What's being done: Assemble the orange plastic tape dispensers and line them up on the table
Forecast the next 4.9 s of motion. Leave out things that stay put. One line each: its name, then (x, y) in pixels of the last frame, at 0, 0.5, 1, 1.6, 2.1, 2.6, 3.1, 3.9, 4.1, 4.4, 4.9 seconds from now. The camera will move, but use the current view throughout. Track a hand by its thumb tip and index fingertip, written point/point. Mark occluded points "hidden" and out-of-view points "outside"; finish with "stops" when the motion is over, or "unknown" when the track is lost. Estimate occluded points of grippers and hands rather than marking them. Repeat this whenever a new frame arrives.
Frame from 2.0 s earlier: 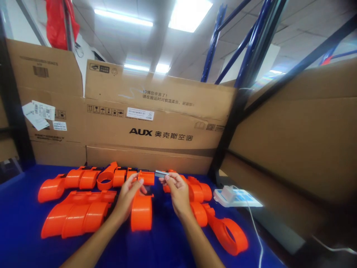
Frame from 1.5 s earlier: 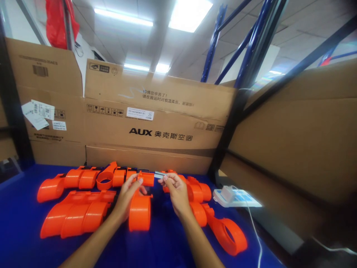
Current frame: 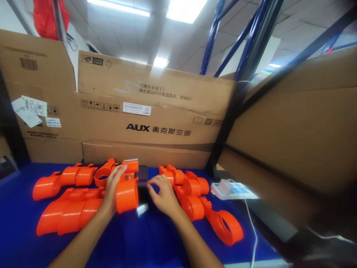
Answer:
orange tape dispenser: hidden (129, 192) (140, 197) (146, 206) (135, 200) (136, 200) (138, 202) (141, 205) stops
silver metal blade: hidden (132, 162) (142, 168) hidden hidden hidden hidden hidden hidden hidden hidden
black plastic blade cover: hidden hidden (162, 174) (148, 175) (138, 171) (138, 171) (139, 171) (141, 172) stops
blue plastic side plate: hidden hidden hidden hidden hidden hidden hidden (163, 176) (161, 176) (160, 176) (154, 179)
right hand: (149, 186)/(146, 185) (144, 204)/(145, 199) (159, 175)/(159, 169) (155, 179)/(153, 170) (154, 190)/(152, 181) (153, 197)/(152, 195) (157, 197)/(154, 192) (159, 175)/(160, 168) (160, 175)/(161, 174) (158, 176)/(160, 174) (153, 180)/(154, 178)

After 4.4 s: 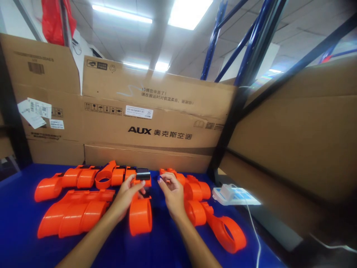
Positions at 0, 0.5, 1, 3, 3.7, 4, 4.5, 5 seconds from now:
orange tape dispenser: (141, 208) (141, 209) (143, 210) hidden (138, 209) (151, 200) stops
blue plastic side plate: (162, 179) (155, 182) (150, 187) hidden (138, 177) (142, 177) (144, 177) (146, 180)
right hand: (160, 179)/(161, 177) (155, 183)/(155, 181) (154, 186)/(151, 183) (150, 192)/(152, 189) (154, 181)/(154, 182) (158, 181)/(157, 175) (157, 183)/(155, 176) (154, 186)/(154, 175)

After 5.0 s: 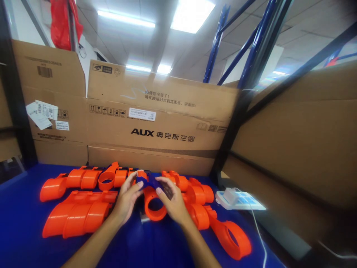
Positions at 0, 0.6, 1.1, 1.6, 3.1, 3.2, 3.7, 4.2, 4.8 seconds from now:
orange tape dispenser: (154, 200) (140, 183) (139, 183) (153, 199) (160, 182) stops
orange tape dispenser: (168, 176) (168, 176) (168, 176) (168, 176) (168, 176) (168, 176) (170, 179) (171, 181) (173, 183)
blue plastic side plate: (149, 182) (150, 190) (150, 190) (155, 178) hidden hidden hidden hidden hidden
left hand: (141, 181)/(140, 170) (146, 183)/(142, 173) (144, 182)/(140, 173) (149, 184)/(150, 175) (136, 175)/(139, 174) (136, 175)/(139, 174) (137, 176)/(139, 176) stops
right hand: (157, 188)/(156, 177) (151, 200)/(154, 177) (150, 199)/(155, 176) (162, 181)/(156, 196) (161, 181)/(165, 173) (169, 180)/(169, 172) (169, 183)/(172, 173) (169, 184)/(175, 176) (169, 185)/(175, 178)

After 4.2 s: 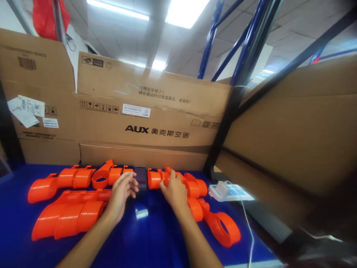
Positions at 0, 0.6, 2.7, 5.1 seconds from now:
orange tape dispenser: (166, 177) (167, 179) hidden (131, 192)
silver metal blade: (142, 214) (142, 214) (158, 177) (130, 164)
right hand: (165, 180)/(170, 172) (164, 181)/(170, 174) (161, 176)/(159, 179) (151, 184)/(151, 180)

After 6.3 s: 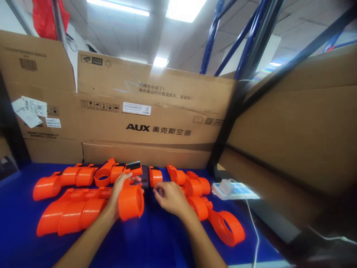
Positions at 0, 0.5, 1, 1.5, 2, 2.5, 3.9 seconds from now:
orange tape dispenser: (131, 196) (132, 196) (135, 198) (140, 206) (141, 208) (142, 212) (144, 225)
black plastic blade cover: (133, 165) (134, 166) (135, 166) (142, 172) (143, 173) (146, 178) hidden
blue plastic side plate: hidden hidden (160, 184) (156, 175) (154, 182) (154, 186) (149, 190)
left hand: (133, 173)/(137, 176) (134, 173)/(134, 175) (137, 174)/(135, 173) (144, 178)/(144, 178) (145, 179)/(146, 177) (149, 182)/(150, 177) (155, 198)/(151, 174)
right hand: (156, 190)/(155, 191) (158, 207)/(158, 202) (159, 189)/(158, 184) (159, 177)/(156, 173) (155, 183)/(156, 182) (156, 186)/(158, 190) (155, 183)/(153, 177)

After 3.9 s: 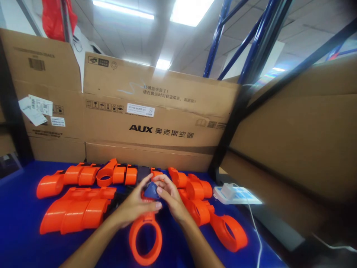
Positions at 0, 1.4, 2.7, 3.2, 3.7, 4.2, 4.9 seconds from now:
orange tape dispenser: (146, 227) (140, 217) (159, 200) (158, 197) (139, 180) (139, 179) (159, 200)
blue plastic side plate: (152, 191) (144, 179) (150, 178) (150, 179) (150, 190) (150, 189) hidden
left hand: (158, 200)/(154, 175) (144, 175)/(150, 176) (146, 180)/(146, 172) (144, 181)/(144, 168) (145, 180)/(142, 168) (144, 179)/(140, 172) (141, 183)/(145, 172)
right hand: (158, 185)/(155, 179) (164, 198)/(161, 191) (165, 179)/(161, 172) (160, 184)/(158, 174) (150, 200)/(152, 177) (150, 198)/(154, 175) (162, 187)/(156, 178)

